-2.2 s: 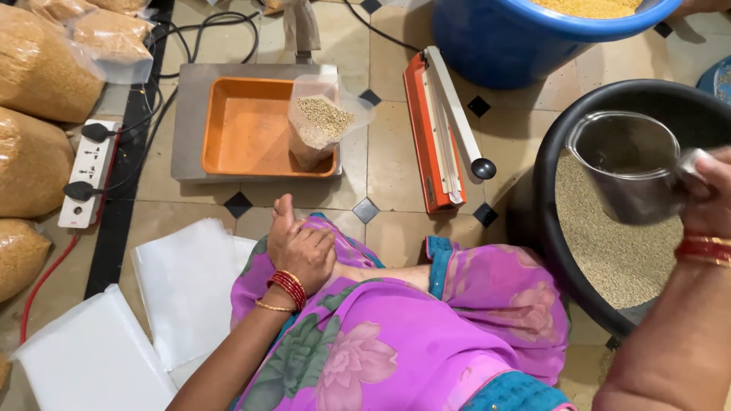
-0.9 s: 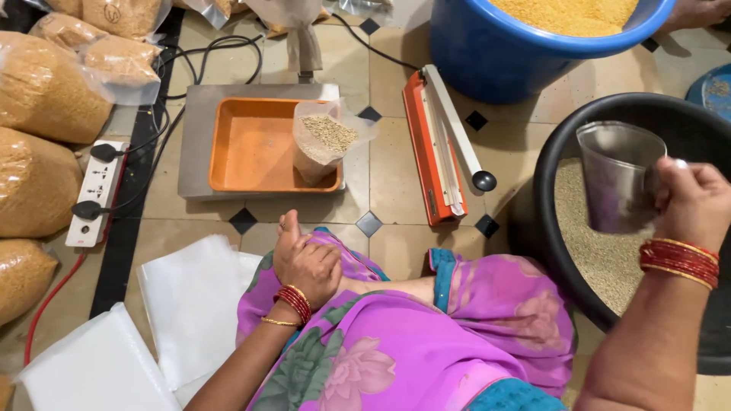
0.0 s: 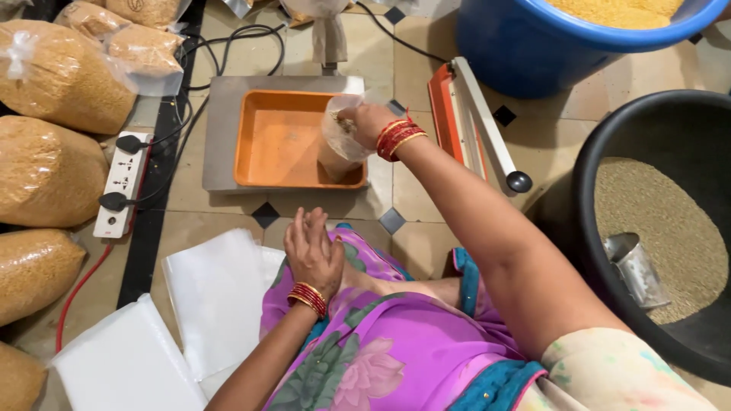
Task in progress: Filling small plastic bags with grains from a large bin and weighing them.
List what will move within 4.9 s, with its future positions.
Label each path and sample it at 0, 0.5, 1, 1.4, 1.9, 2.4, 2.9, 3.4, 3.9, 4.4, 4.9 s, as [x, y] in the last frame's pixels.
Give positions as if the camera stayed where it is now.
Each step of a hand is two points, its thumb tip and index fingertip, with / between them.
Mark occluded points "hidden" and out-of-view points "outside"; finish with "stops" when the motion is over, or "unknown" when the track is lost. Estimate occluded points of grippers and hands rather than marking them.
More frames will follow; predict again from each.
small clear plastic bag: [342, 139] [342, 139] [342, 139] [342, 139] [356, 120] [409, 144] [485, 239] [442, 200] [429, 200] [423, 207] [436, 198]
left hand: [338, 241]/[324, 213] [340, 242]/[325, 213] [378, 277]/[379, 236] [384, 227]/[388, 209] [356, 140]/[350, 142] [405, 93]/[376, 104] [483, 206]/[454, 208] [409, 194]/[416, 180] [384, 182]/[386, 185] [380, 186]/[382, 195] [451, 265]/[450, 252]
right hand: [357, 131]/[340, 116] [377, 95]/[375, 100] [657, 214]/[692, 208] [423, 212]/[424, 199] [432, 225]/[432, 215] [438, 215]/[434, 210] [476, 200]/[467, 197] [459, 196]/[458, 199] [460, 192]/[459, 199] [431, 216]/[438, 200] [456, 197]/[466, 199]

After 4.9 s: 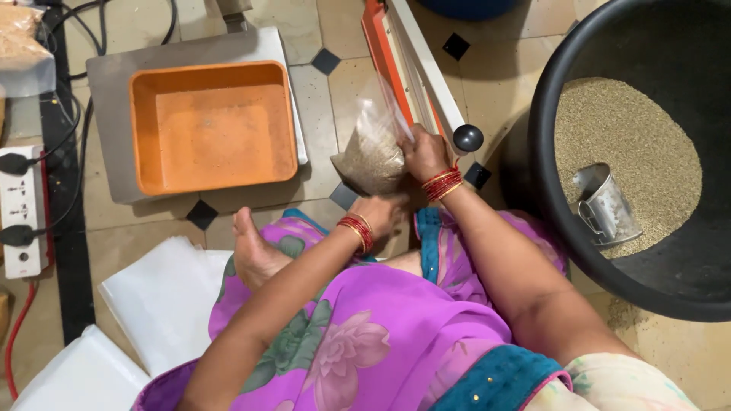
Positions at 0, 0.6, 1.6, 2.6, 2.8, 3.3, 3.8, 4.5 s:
small clear plastic bag: [372, 148] [380, 128] [380, 123] [376, 120] [377, 119] [379, 122] [383, 126] [395, 189]
left hand: [402, 216]/[400, 201] [372, 196]/[369, 174] [375, 193]/[370, 170] [371, 187]/[364, 165] [370, 183]/[363, 163] [373, 181]/[365, 161] [361, 148]/[355, 154] [355, 180]/[378, 162]
right hand: [398, 140]/[409, 141] [436, 122]/[433, 120] [435, 119]/[453, 107] [440, 109]/[450, 108] [447, 104]/[453, 108] [446, 119]/[448, 107] [393, 140]/[384, 165] [427, 148]/[425, 168]

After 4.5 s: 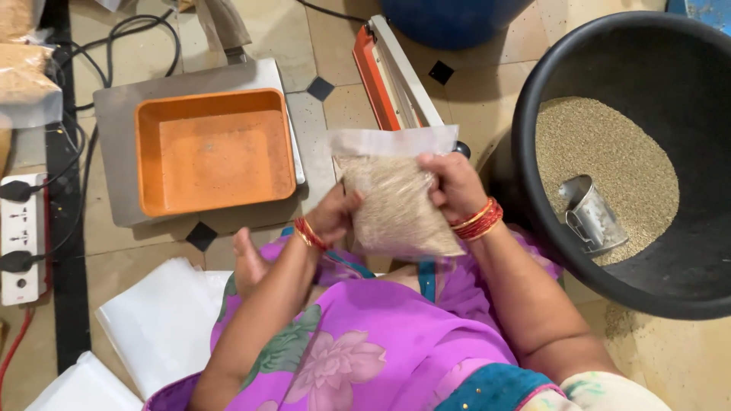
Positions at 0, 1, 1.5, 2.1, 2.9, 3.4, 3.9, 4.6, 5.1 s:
small clear plastic bag: [396, 194] outside hidden hidden hidden hidden hidden hidden hidden
small clear plastic bag: hidden hidden [166, 305] [148, 174] [385, 182] [399, 201] [396, 205] [363, 191] [379, 186]
left hand: [358, 185]/[379, 170] [267, 1]/outside [203, 340]/[154, 340] [162, 239]/[163, 234] [369, 208]/[371, 156] [355, 216]/[349, 213] [374, 218]/[355, 224] [378, 215]/[369, 218] [434, 288]/[419, 247]
right hand: [426, 156]/[424, 175] outside [376, 217]/[362, 205] [377, 200]/[365, 189] [413, 183]/[403, 177] [416, 180]/[410, 173] [405, 169]/[429, 135] [390, 188]/[384, 182] [416, 172]/[410, 167]

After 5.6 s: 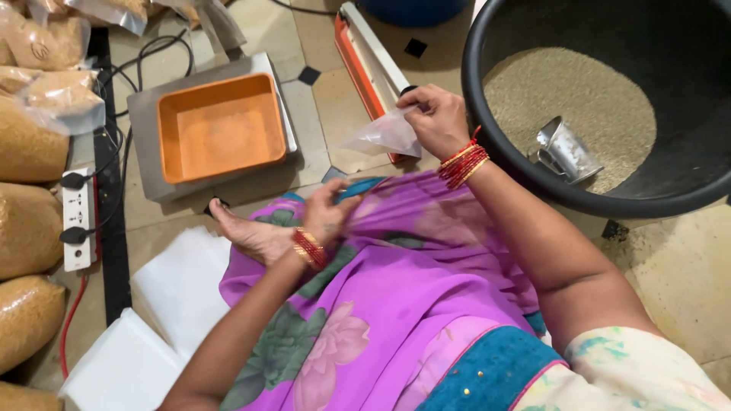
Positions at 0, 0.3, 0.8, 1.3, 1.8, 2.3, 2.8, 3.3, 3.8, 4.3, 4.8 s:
small clear plastic bag: [385, 136] [386, 133] [358, 134] [365, 115] [356, 121] [361, 137] [364, 138] [360, 139] [332, 124] [328, 144] [310, 148]
left hand: [356, 192]/[351, 184] [325, 269]/[327, 249] [266, 265]/[261, 248] [165, 245]/[168, 243] [212, 157]/[206, 160] [215, 187]/[212, 183] [219, 163]/[223, 175] [245, 192]/[220, 183] [321, 145]/[315, 116] [301, 150]/[299, 151] [312, 174]/[322, 148]
right hand: [408, 107]/[400, 100] [421, 98]/[415, 89] [407, 95]/[401, 88] [409, 78]/[403, 71] [394, 93]/[388, 87] [392, 112]/[388, 107] [390, 113]/[388, 109] [386, 114]/[384, 110] [361, 106]/[359, 102] [358, 126]/[347, 123] [345, 155]/[332, 148]

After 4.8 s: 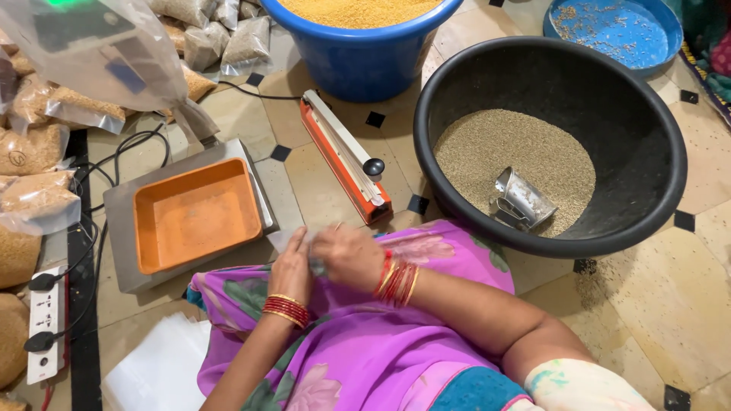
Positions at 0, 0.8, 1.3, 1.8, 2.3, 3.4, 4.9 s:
steel mug: [524, 200] [524, 200] [507, 198] [507, 200] [567, 158] [530, 154] [537, 161]
small clear plastic bag: [295, 242] [355, 251] [347, 248] [349, 244] [355, 241] [351, 218] [265, 204]
left hand: [299, 265]/[307, 238] [333, 275]/[342, 242] [326, 276]/[335, 250] [322, 275]/[332, 244] [327, 266]/[331, 235] [320, 245]/[328, 210] [237, 195]/[213, 147]
right hand: [330, 246]/[317, 242] [344, 272]/[343, 263] [499, 203]/[515, 189] [469, 222]/[482, 224] [532, 171]/[536, 169] [587, 136]/[588, 144] [543, 162]/[557, 156]

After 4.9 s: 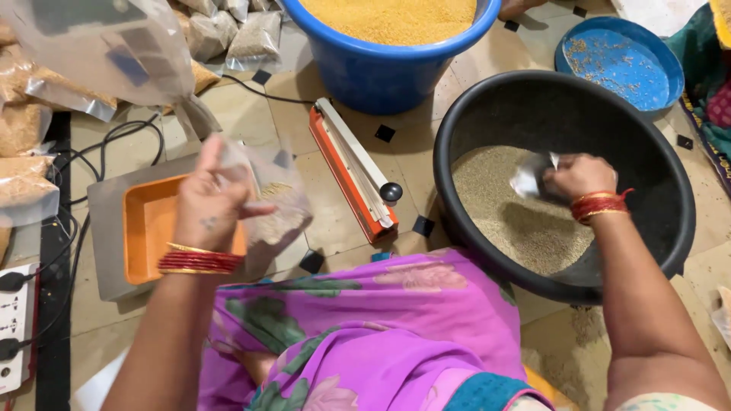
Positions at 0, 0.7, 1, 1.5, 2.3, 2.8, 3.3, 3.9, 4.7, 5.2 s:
steel mug: [537, 178] [498, 182] [494, 160] [267, 175] [483, 144] [490, 205] [472, 140] [250, 163] [344, 181] [496, 128]
small clear plastic bag: [272, 200] [221, 196] [218, 205] [218, 218] [216, 210] stops
left hand: [244, 189]/[219, 133] [219, 210]/[170, 182] [230, 223]/[179, 193] [246, 222]/[194, 194] [230, 267]/[219, 244] [225, 268]/[221, 279] [227, 266]/[224, 278] [231, 269]/[228, 280] [241, 314]/[241, 317] [272, 366]/[276, 361]
right hand: [542, 179]/[555, 175] [526, 168]/[529, 171] [540, 150]/[549, 160] [270, 206]/[277, 195] [509, 127]/[512, 132] [482, 195]/[483, 197] [516, 133]/[518, 137] [240, 187]/[256, 170] [354, 158]/[365, 164] [539, 108]/[550, 130]

